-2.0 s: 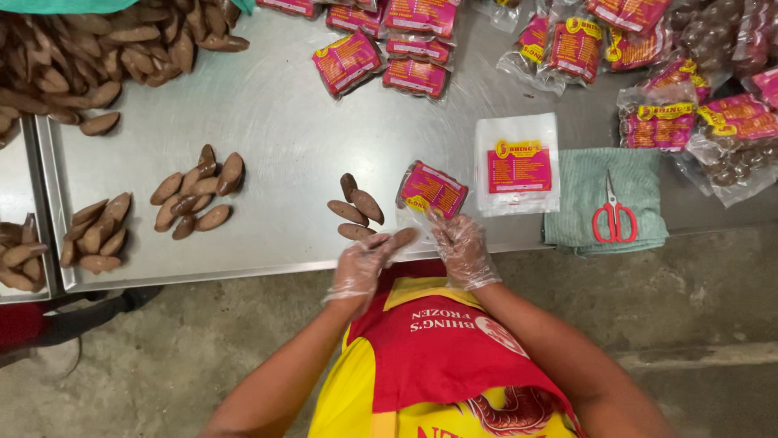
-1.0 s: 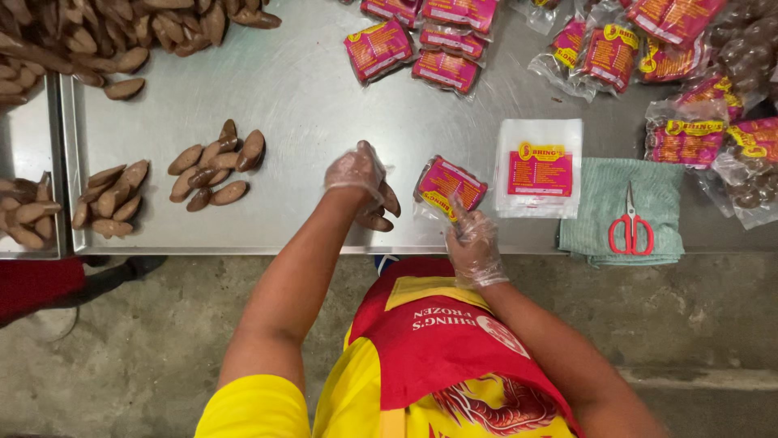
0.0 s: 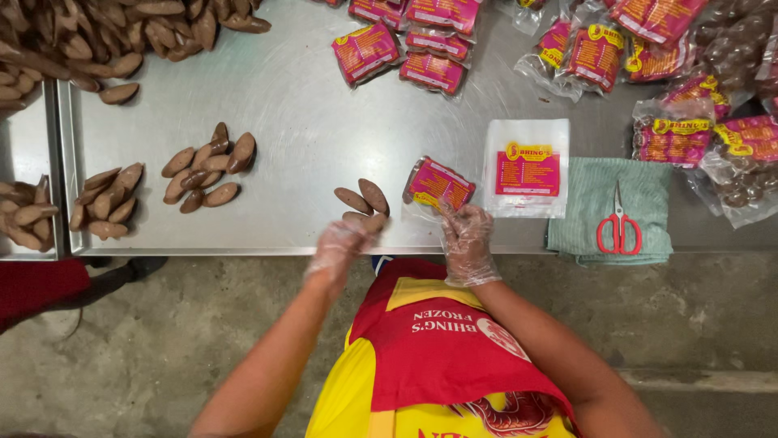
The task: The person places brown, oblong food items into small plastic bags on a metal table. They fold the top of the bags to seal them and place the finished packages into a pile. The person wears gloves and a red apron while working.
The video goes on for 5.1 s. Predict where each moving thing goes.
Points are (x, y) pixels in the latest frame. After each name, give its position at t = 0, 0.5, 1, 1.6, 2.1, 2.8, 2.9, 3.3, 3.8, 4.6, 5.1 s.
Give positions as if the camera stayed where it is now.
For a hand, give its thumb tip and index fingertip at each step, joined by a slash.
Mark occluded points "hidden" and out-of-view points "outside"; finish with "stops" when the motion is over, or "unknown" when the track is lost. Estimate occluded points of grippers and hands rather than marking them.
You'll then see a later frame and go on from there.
brown oblong food piece: (373, 196) (373, 196) (376, 198) (392, 232) hidden hidden hidden hidden hidden hidden hidden
brown oblong food piece: (353, 200) (353, 200) (353, 200) (353, 200) (353, 200) (353, 200) (353, 200) (367, 213) hidden hidden hidden
brown oblong food piece: (356, 219) (356, 219) (356, 219) (356, 219) (356, 219) (356, 219) (356, 219) (356, 219) (356, 219) (381, 228) (425, 235)
left hand: (365, 229)/(361, 229) (433, 214)/(435, 209) (391, 205)/(374, 202) (391, 231)/(399, 241) (420, 229)/(422, 213) (421, 204)/(430, 203) (421, 214)/(429, 212) (366, 212)/(375, 211) (418, 229)/(428, 239) (365, 230)/(387, 221) (407, 244)/(411, 243)
right hand: (443, 223)/(441, 202) (440, 226)/(437, 204) (442, 230)/(436, 210) (433, 229)/(428, 198) (427, 231)/(427, 211) (431, 228)/(423, 212) (433, 231)/(425, 209) (447, 229)/(440, 198) (440, 219)/(436, 202) (456, 229)/(470, 184) (454, 227)/(454, 208)

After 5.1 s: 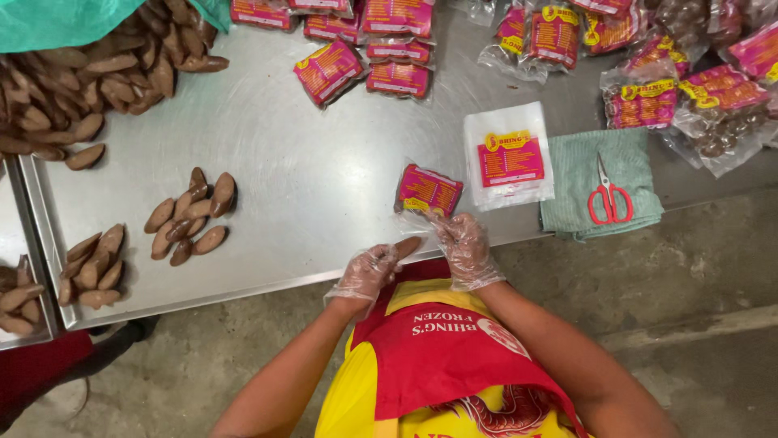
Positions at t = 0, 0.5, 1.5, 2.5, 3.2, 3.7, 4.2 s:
pink-labelled plastic bag of food pieces: (428, 195) (434, 196) (432, 196) (454, 205) (450, 256) (400, 220) (392, 201)
left hand: (394, 257)/(398, 255) (430, 216)/(437, 220) (405, 218)/(412, 186) (454, 209)/(458, 204) (450, 231)/(458, 225) (369, 179)/(403, 190) (380, 220)/(383, 216)
right hand: (437, 232)/(433, 214) (437, 231)/(435, 217) (441, 226)/(444, 188) (495, 166)/(504, 141) (444, 214)/(420, 210) (405, 198)/(410, 192) (419, 214)/(422, 218)

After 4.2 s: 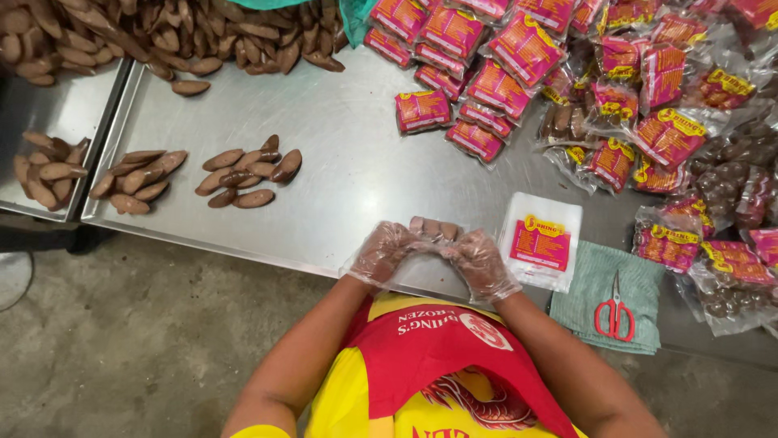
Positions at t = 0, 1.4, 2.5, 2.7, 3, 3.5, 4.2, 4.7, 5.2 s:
pink-labelled plastic bag of food pieces: (434, 232) (438, 234) (425, 157) (425, 93) (438, 83) stops
bunch of brown oblong food pieces: (248, 174) (248, 174) (248, 174) (248, 174) (248, 174) (247, 178) (296, 205) (345, 213) (333, 220)
left hand: (413, 245)/(416, 242) (419, 144)/(397, 108) (424, 161)/(417, 152) (414, 100)/(420, 95) (425, 109)/(414, 113) (220, 196)/(197, 192) (338, 212)/(336, 193) (349, 241)/(351, 191) (393, 186)/(387, 172)
right hand: (446, 254)/(447, 259) (442, 249)/(452, 228) (446, 179)/(453, 156) (468, 178)/(474, 158) (452, 232)/(449, 214) (443, 225)/(442, 213) (445, 217)/(444, 207) (455, 223)/(455, 211) (533, 252)/(539, 249)

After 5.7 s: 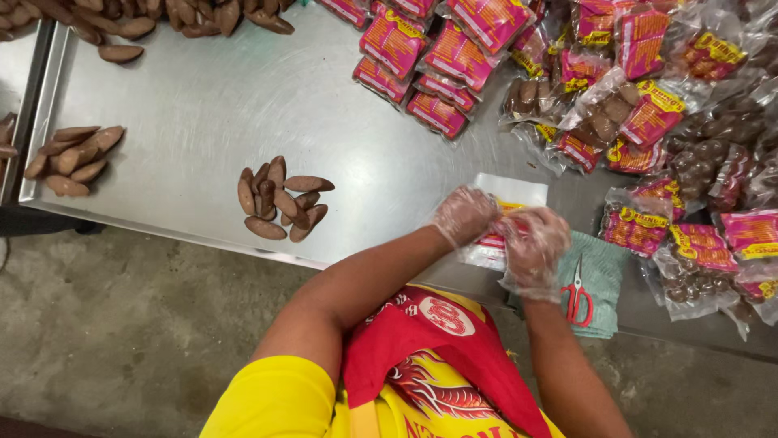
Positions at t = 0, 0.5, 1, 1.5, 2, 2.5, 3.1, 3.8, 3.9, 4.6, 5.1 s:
pink-labelled clear plastic bag: (504, 219) (431, 170) (356, 204) (300, 212) (265, 134) (353, 157) (391, 189) (390, 191) stops
brown oblong food piece: hidden hidden hidden hidden hidden (266, 171) (339, 226) hidden hidden hidden hidden
brown oblong food piece: (309, 184) (309, 184) (309, 184) (309, 184) (309, 184) (309, 184) (309, 184) (309, 184) (309, 184) (315, 202) hidden
left hand: (497, 227)/(489, 213) (415, 184)/(418, 189) (340, 206)/(331, 167) (285, 202)/(278, 175) (230, 155)/(221, 143) (271, 221)/(276, 180) (332, 239)/(326, 212) (363, 206)/(371, 208) (368, 216)/(370, 204) (334, 215)/(316, 184) (354, 219)/(359, 229)
right hand: (502, 221)/(511, 218) (466, 201)/(462, 198) (364, 214)/(369, 213) (302, 204)/(309, 202) (286, 147)/(281, 147) (349, 158)/(347, 151) (364, 202)/(364, 192) (362, 211)/(357, 202) (359, 202)/(368, 193) (374, 206)/(376, 189) (367, 213)/(364, 192)

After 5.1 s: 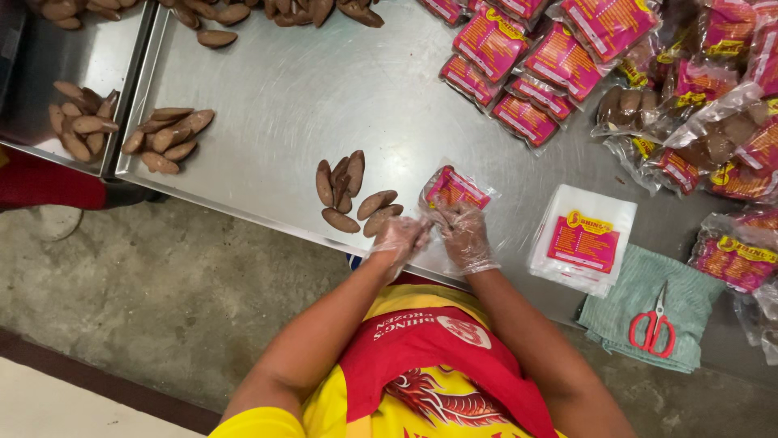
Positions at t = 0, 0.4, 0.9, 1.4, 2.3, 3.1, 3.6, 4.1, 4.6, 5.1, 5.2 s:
pink-labelled clear plastic bag: (456, 195) (457, 197) (459, 198) (457, 198) (457, 200) (453, 205) (458, 195) (449, 213) (453, 195) stops
brown oblong food piece: (355, 172) (355, 172) (373, 173) (430, 228) hidden hidden hidden hidden hidden hidden hidden
brown oblong food piece: (382, 219) (382, 219) (382, 219) (382, 219) (391, 217) (436, 233) hidden hidden hidden hidden hidden
brown oblong food piece: (376, 203) (376, 203) (376, 203) (376, 203) (376, 203) (376, 203) (376, 203) (381, 207) (395, 213) stops
brown oblong food piece: hidden hidden (395, 168) (352, 163) stops
left hand: (421, 224)/(425, 234) (408, 212)/(386, 198) (398, 216)/(394, 167) (430, 232)/(422, 220) (395, 218)/(391, 201) (422, 242)/(413, 242) (430, 222)/(434, 218) (386, 215)/(383, 214) (386, 220)/(381, 207) (358, 168)/(354, 182) (359, 163)/(354, 184)
right hand: (436, 219)/(435, 198) (442, 227)/(434, 204) (459, 226)/(456, 192) (460, 231)/(458, 197) (480, 217)/(468, 209) (454, 185)/(448, 176) (414, 224)/(404, 205) (437, 190)/(440, 170) (446, 223)/(446, 203) (440, 227)/(445, 203) (440, 226)/(443, 205)

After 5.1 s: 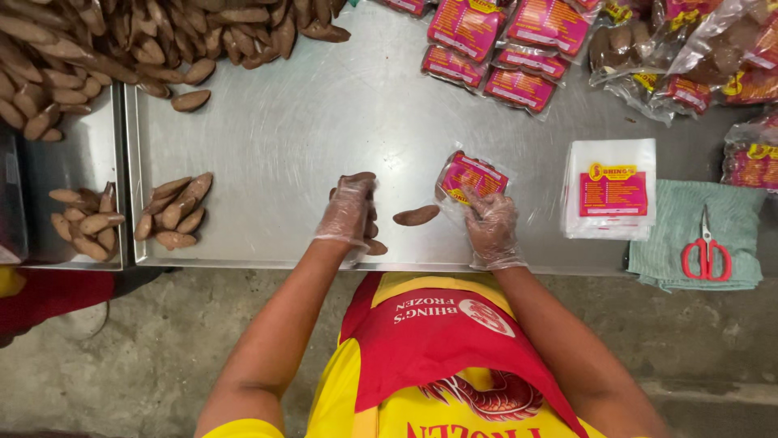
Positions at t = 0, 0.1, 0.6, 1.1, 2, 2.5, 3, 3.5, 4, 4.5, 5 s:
pink-labelled clear plastic bag: (472, 181) (472, 180) (478, 177) (480, 172) (480, 174) (480, 173) (482, 174) (481, 180) (486, 185) (499, 190) (496, 192)
brown oblong food piece: (416, 215) (416, 215) (416, 215) (416, 215) (416, 215) (416, 215) (407, 217) (418, 211) (418, 211) (435, 232) hidden
brown oblong food piece: (367, 204) (370, 202) (451, 231) hidden hidden hidden hidden hidden hidden hidden hidden
brown oblong food piece: (361, 178) (361, 178) (361, 178) (361, 178) (457, 223) hidden hidden hidden hidden hidden hidden
brown oblong food piece: (373, 247) (373, 247) (373, 247) (373, 247) (373, 247) (373, 247) (373, 247) (395, 255) hidden hidden hidden
left hand: (372, 179)/(370, 194) (372, 174)/(372, 196) (439, 236)/(433, 232) (458, 199)/(465, 197) (450, 233)/(451, 232) (444, 203)/(438, 198) (451, 191)/(448, 186) (390, 254)/(386, 246) (480, 224)/(482, 219) (432, 257)/(437, 227) (479, 229)/(484, 226)
right hand: (466, 213)/(465, 187) (466, 212)/(464, 190) (469, 205)/(467, 186) (470, 208)/(465, 192) (459, 205)/(452, 193) (462, 202)/(452, 192) (461, 201)/(452, 191) (482, 218)/(484, 194) (485, 224)/(484, 210) (500, 227)/(505, 203) (498, 226)/(491, 210)

